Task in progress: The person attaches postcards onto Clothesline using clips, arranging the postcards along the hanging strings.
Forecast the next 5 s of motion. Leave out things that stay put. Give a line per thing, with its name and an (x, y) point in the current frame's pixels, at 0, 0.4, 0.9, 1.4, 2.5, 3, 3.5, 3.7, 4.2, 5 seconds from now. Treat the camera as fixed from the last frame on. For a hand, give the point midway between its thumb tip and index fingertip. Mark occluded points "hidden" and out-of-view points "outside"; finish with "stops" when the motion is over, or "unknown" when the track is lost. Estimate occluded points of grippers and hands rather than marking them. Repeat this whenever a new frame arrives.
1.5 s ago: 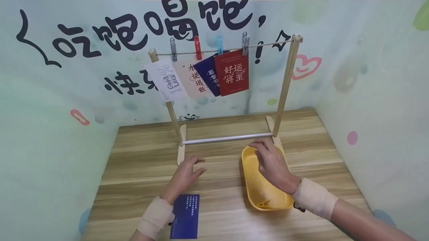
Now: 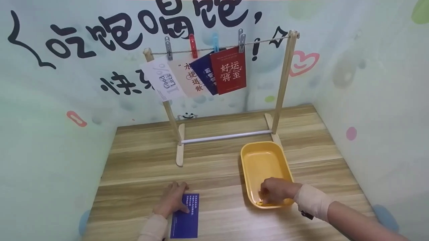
dark blue postcard with small white text: (185, 216) (186, 217) (189, 209) (191, 209) (200, 190) (203, 173) (201, 157) (204, 151) (211, 138) (222, 120)
yellow clip: (262, 200) (263, 202) (260, 197) (259, 195) (258, 179) (261, 162) (263, 139) (263, 133) (265, 116) (266, 90)
left hand: (188, 196) (187, 199) (190, 190) (188, 187) (192, 172) (193, 158) (191, 143) (194, 137) (201, 123) (215, 104)
right hand: (262, 194) (264, 197) (263, 195) (258, 189) (259, 172) (260, 156) (263, 133) (263, 127) (264, 109) (264, 84)

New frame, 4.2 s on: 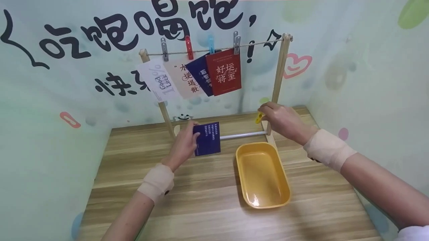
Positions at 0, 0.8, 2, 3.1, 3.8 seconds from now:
dark blue postcard with small white text: (206, 139) (218, 121) (233, 92) (241, 72) hidden
yellow clip: (259, 117) (260, 91) (260, 63) (255, 42) hidden
left hand: (197, 124) (210, 105) (225, 76) (232, 56) unknown
right hand: (259, 110) (259, 86) (261, 55) (257, 28) unknown

